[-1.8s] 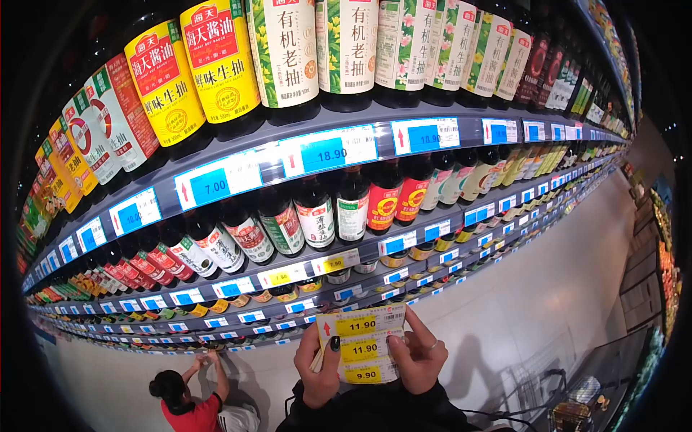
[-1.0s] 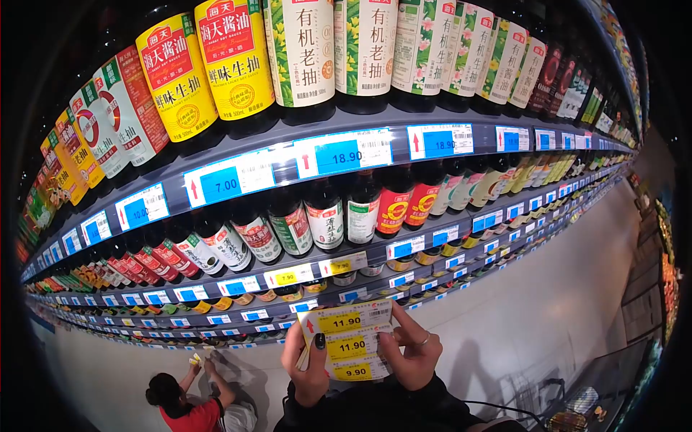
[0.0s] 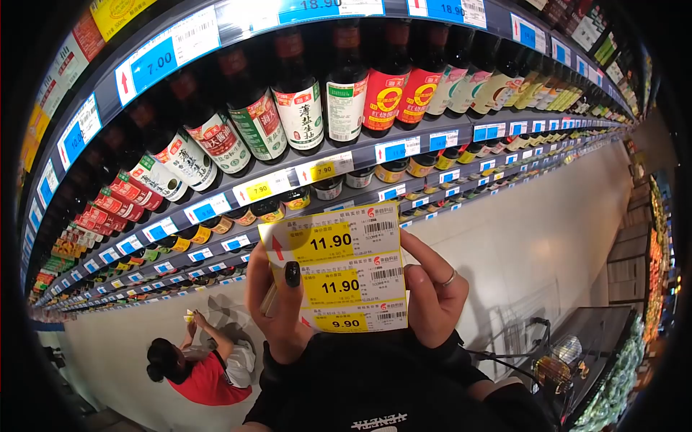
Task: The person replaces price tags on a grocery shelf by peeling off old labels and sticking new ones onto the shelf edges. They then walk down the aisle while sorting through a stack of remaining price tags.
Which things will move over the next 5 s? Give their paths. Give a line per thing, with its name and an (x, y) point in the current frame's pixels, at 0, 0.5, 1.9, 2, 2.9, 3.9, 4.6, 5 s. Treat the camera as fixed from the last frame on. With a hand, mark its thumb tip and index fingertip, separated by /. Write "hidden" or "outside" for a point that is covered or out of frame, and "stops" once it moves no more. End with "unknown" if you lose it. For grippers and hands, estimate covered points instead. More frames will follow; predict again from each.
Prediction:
stack of yellow and white price tags: (341, 283) (342, 284) (346, 292) (346, 293) (347, 283) (360, 285) (372, 290) (364, 296)
yellow 11.90 price tag: (333, 238) (336, 240) (339, 251) (340, 251) (341, 239) (365, 250) (375, 256) (366, 263)
left hand: (290, 273)/(271, 228) (293, 272)/(277, 231) (297, 285)/(280, 245) (298, 285)/(280, 245) (302, 273)/(290, 235) (324, 279)/(301, 231) (331, 289)/(329, 268) (323, 290)/(323, 279)

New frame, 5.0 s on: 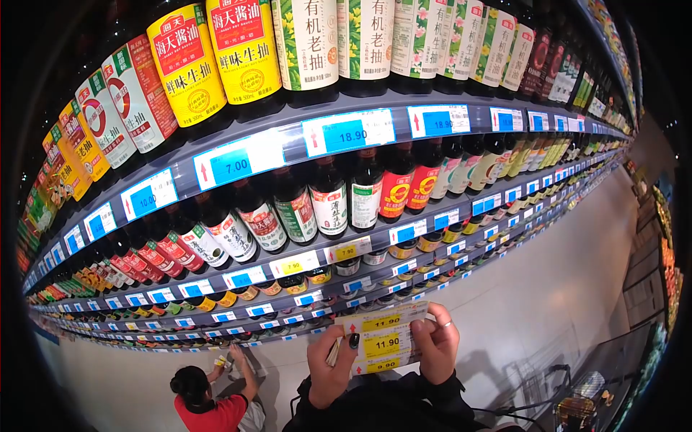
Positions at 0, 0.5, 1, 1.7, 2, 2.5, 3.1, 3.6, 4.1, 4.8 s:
stack of yellow and white price tags: (384, 345) (379, 356) (379, 359) (385, 357) (386, 355) (388, 351) (388, 353) (382, 353) (378, 354) (367, 350)
yellow 11.90 price tag: (385, 321) (379, 330) (379, 333) (385, 333) (386, 331) (387, 328) (388, 330) (382, 330) (376, 330) (365, 327)
left hand: (353, 341)/(352, 334) (343, 341)/(339, 350) (345, 345)/(342, 350) (354, 346)/(343, 353) (355, 344)/(347, 351) (355, 342)/(348, 347) (355, 342)/(348, 347) (350, 344)/(347, 348) (345, 343)/(342, 349) (337, 340)/(336, 339)
right hand: (415, 323)/(417, 307) (412, 328)/(412, 338) unknown

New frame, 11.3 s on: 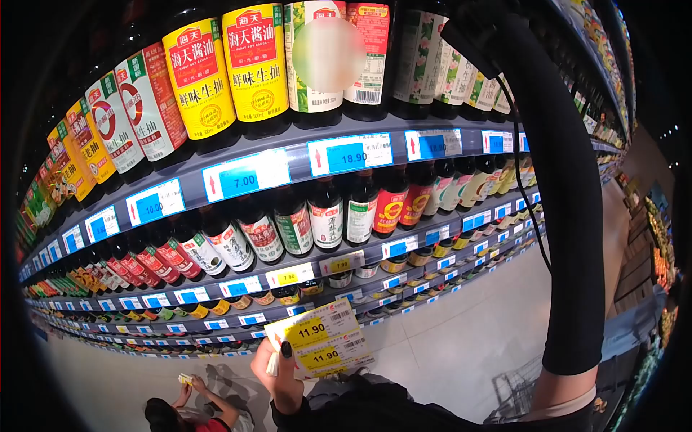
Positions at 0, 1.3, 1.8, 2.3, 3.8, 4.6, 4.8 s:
yellow 11.90 price tag: hidden hidden hidden (330, 334) (402, 125) (374, 130) (372, 133)

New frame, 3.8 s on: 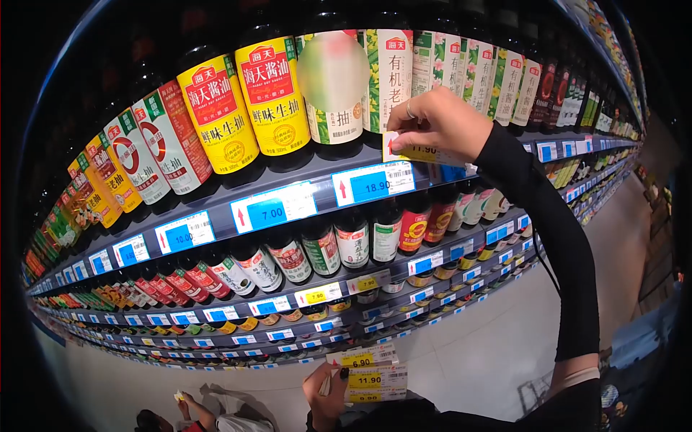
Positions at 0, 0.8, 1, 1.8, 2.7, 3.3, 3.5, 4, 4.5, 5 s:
stack of yellow and white price tags: (368, 378) (366, 374) (368, 376) (369, 389) (360, 389) (320, 392) (315, 395) (293, 414) (297, 417) (294, 408)
yellow 11.90 price tag: (422, 149) (395, 156) (393, 159) (387, 173) (376, 183) stops
left hand: (345, 372)/(342, 371) (340, 366)/(341, 371) (342, 368)/(344, 372) (344, 379)/(344, 385) (334, 385)/(336, 384) (296, 391)/(297, 388) (290, 396)/(292, 394) (268, 418)/(270, 410) (270, 419)/(269, 410) (272, 414)/(270, 405)
right hand: (395, 143)/(397, 128) (382, 155)/(378, 140) (364, 162)/(352, 149) (393, 228)/(405, 170) (411, 194)/(411, 157) (351, 389)/(345, 359) (341, 397)/(345, 383) (320, 408)/(325, 402) (324, 414)/(327, 410) (319, 404)/(324, 400)

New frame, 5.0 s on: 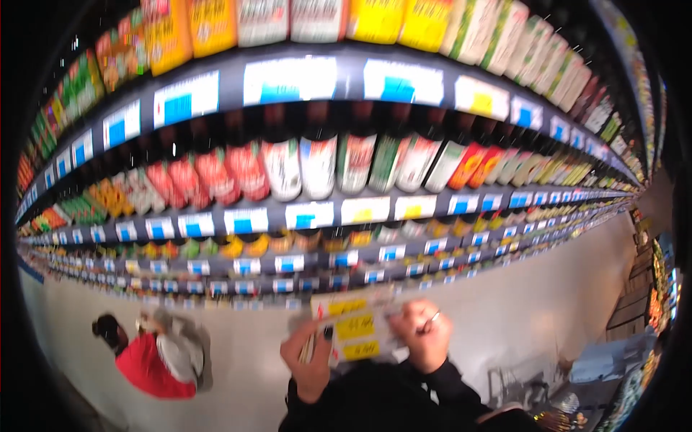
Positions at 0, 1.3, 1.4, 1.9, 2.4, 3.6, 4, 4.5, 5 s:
stack of yellow and white price tags: (357, 327) (370, 319) (368, 317) (386, 310) (384, 312) (372, 319) (370, 321) (345, 326) (347, 325)
left hand: (323, 339)/(322, 325) (338, 324)/(320, 304) (332, 324)/(316, 302) (355, 318)/(332, 284) (348, 320)/(329, 288) (334, 338)/(306, 296) (331, 334)/(314, 301) (311, 341)/(292, 312) (309, 337)/(293, 308)
right hand: (392, 319)/(399, 312) (397, 312)/(403, 304) (395, 312)/(401, 304) (413, 305)/(420, 295) (411, 306)/(417, 298) (406, 312)/(411, 304) (406, 312)/(411, 306) (380, 314)/(387, 308) (383, 312)/(388, 306)

